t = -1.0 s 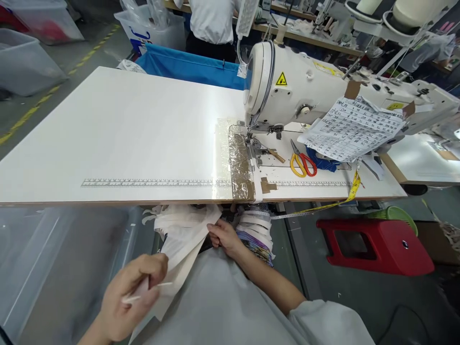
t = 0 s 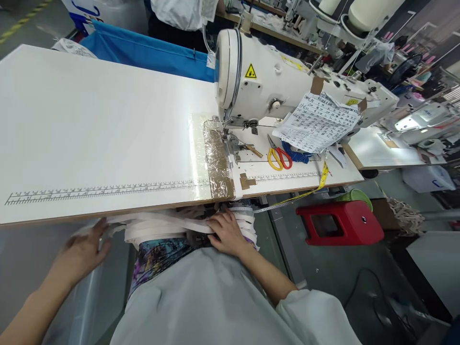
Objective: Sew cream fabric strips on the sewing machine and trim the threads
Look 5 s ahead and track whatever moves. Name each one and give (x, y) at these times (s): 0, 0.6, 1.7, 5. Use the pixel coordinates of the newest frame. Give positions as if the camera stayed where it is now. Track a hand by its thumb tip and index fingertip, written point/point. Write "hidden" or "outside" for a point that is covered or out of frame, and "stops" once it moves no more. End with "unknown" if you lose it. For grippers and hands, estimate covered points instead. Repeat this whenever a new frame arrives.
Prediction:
cream fabric strip: hidden hidden (246, 232) (201, 180)
left hand: (107, 235)/(106, 224) (214, 239)/(221, 233) (241, 225)/(241, 231) unknown
right hand: (211, 233)/(206, 223) (245, 220)/(245, 218) (252, 234)/(254, 238) (269, 190)/(269, 176)

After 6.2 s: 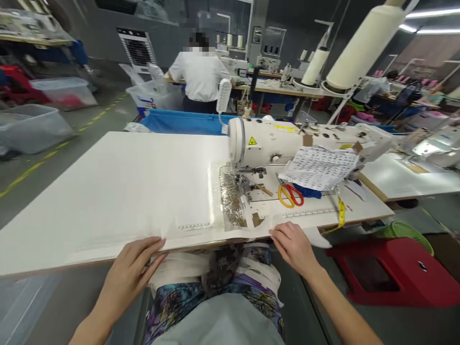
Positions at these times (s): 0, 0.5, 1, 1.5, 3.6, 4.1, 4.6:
cream fabric strip: (216, 236) (218, 237) (205, 286) (206, 285) (152, 299) (140, 309) (158, 287)
left hand: (160, 256)/(166, 241) (201, 263)/(205, 270) (208, 259)/(206, 270) (210, 259)/(203, 271) (163, 280)/(168, 266) (135, 304)/(158, 276) (104, 287)/(106, 285)
right hand: (273, 235)/(270, 234) (238, 266)/(220, 264) (213, 268)/(224, 270) (216, 256)/(220, 260) unknown

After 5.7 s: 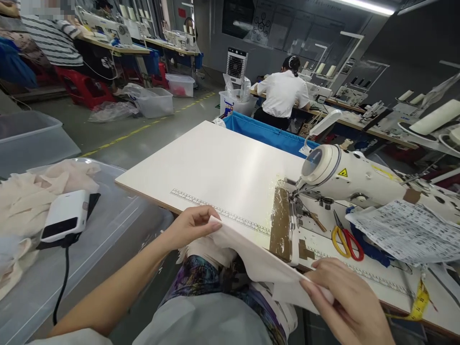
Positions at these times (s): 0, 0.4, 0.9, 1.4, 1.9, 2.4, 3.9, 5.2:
red and yellow scissors: (344, 238) (344, 238) (346, 235) (316, 281) (297, 275) (290, 276) (278, 280) (347, 237)
cream fabric strip: (259, 257) (250, 262) (263, 248) (257, 257) (254, 266) (255, 268) (258, 280) (221, 290)
left hand: (221, 223)/(219, 228) (237, 212)/(233, 218) (272, 245)/(269, 250) (269, 253)/(263, 262) (266, 258)/(259, 267) (267, 262)/(257, 272) (271, 276)/(256, 279) (222, 278)/(225, 249)
right hand: (307, 278)/(308, 292) (268, 283)/(265, 294) (345, 236)/(345, 233) (300, 293)/(320, 290) (289, 281)/(301, 275) (289, 280)/(297, 276) (277, 282)/(289, 282) (235, 275)/(230, 267)

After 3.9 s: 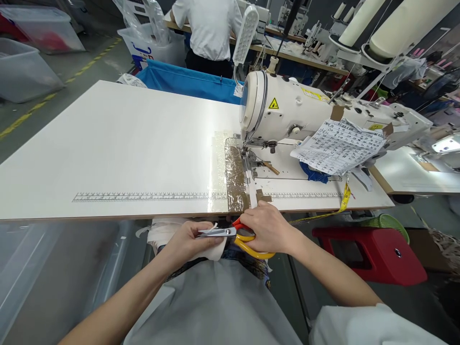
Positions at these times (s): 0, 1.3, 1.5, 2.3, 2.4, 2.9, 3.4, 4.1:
red and yellow scissors: (239, 234) (296, 172) stops
cream fabric strip: (213, 246) (190, 266) (186, 260) hidden hidden hidden hidden hidden
cream fabric strip: hidden hidden hidden hidden hidden (248, 240) (250, 244) (237, 272)
left hand: (224, 238)/(214, 245) (185, 258)/(184, 230) (181, 258)/(186, 249) (189, 246)/(189, 232) (214, 249)/(216, 243) (248, 258)/(246, 258) (248, 255)/(246, 256) (253, 259)/(238, 263)
right hand: (237, 237)/(249, 231) (203, 246)/(197, 241) (200, 259)/(192, 244) (257, 242)/(257, 241) (255, 243)/(257, 242) (260, 246)/(260, 248) (258, 249)/(261, 247) (250, 249)/(246, 256)

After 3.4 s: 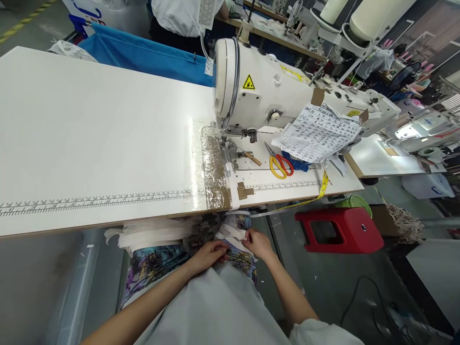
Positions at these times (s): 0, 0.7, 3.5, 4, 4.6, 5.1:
cream fabric strip: (234, 238) (217, 274) (213, 191) (226, 191) (177, 203) (174, 195)
left hand: (231, 250)/(230, 250) (232, 260)/(218, 264) unknown
right hand: (243, 241)/(245, 239) (231, 248)/(227, 254) (277, 195)/(277, 183) (280, 190)/(281, 180) (254, 204)/(251, 197) (229, 225)/(215, 226)

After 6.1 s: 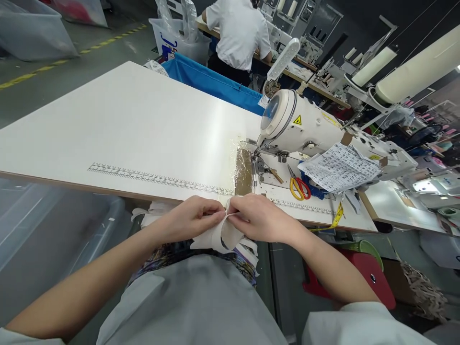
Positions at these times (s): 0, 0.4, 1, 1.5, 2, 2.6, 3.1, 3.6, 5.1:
red and yellow scissors: (298, 185) (298, 185) (298, 185) (298, 185) (298, 185) (298, 185) (298, 185) (296, 187) (254, 228)
cream fabric strip: (219, 235) (224, 231) (224, 235) (228, 229) (226, 226) (230, 223) (212, 225) (217, 208) (212, 228)
left hand: (228, 214)/(214, 227) (232, 215)/(218, 227) (235, 216)/(220, 228) (216, 218)/(207, 231) (197, 217)/(195, 225) (195, 203)/(191, 211) (207, 185)/(209, 192) (226, 201)/(225, 203) (223, 217)/(219, 227)
right hand: (232, 215)/(236, 220) (233, 215)/(238, 219) (230, 215)/(242, 220) (238, 217)/(247, 222) (253, 217)/(260, 225) (270, 227)/(272, 233) (230, 240)/(229, 246) (299, 187)/(299, 185) (257, 230)/(268, 228)

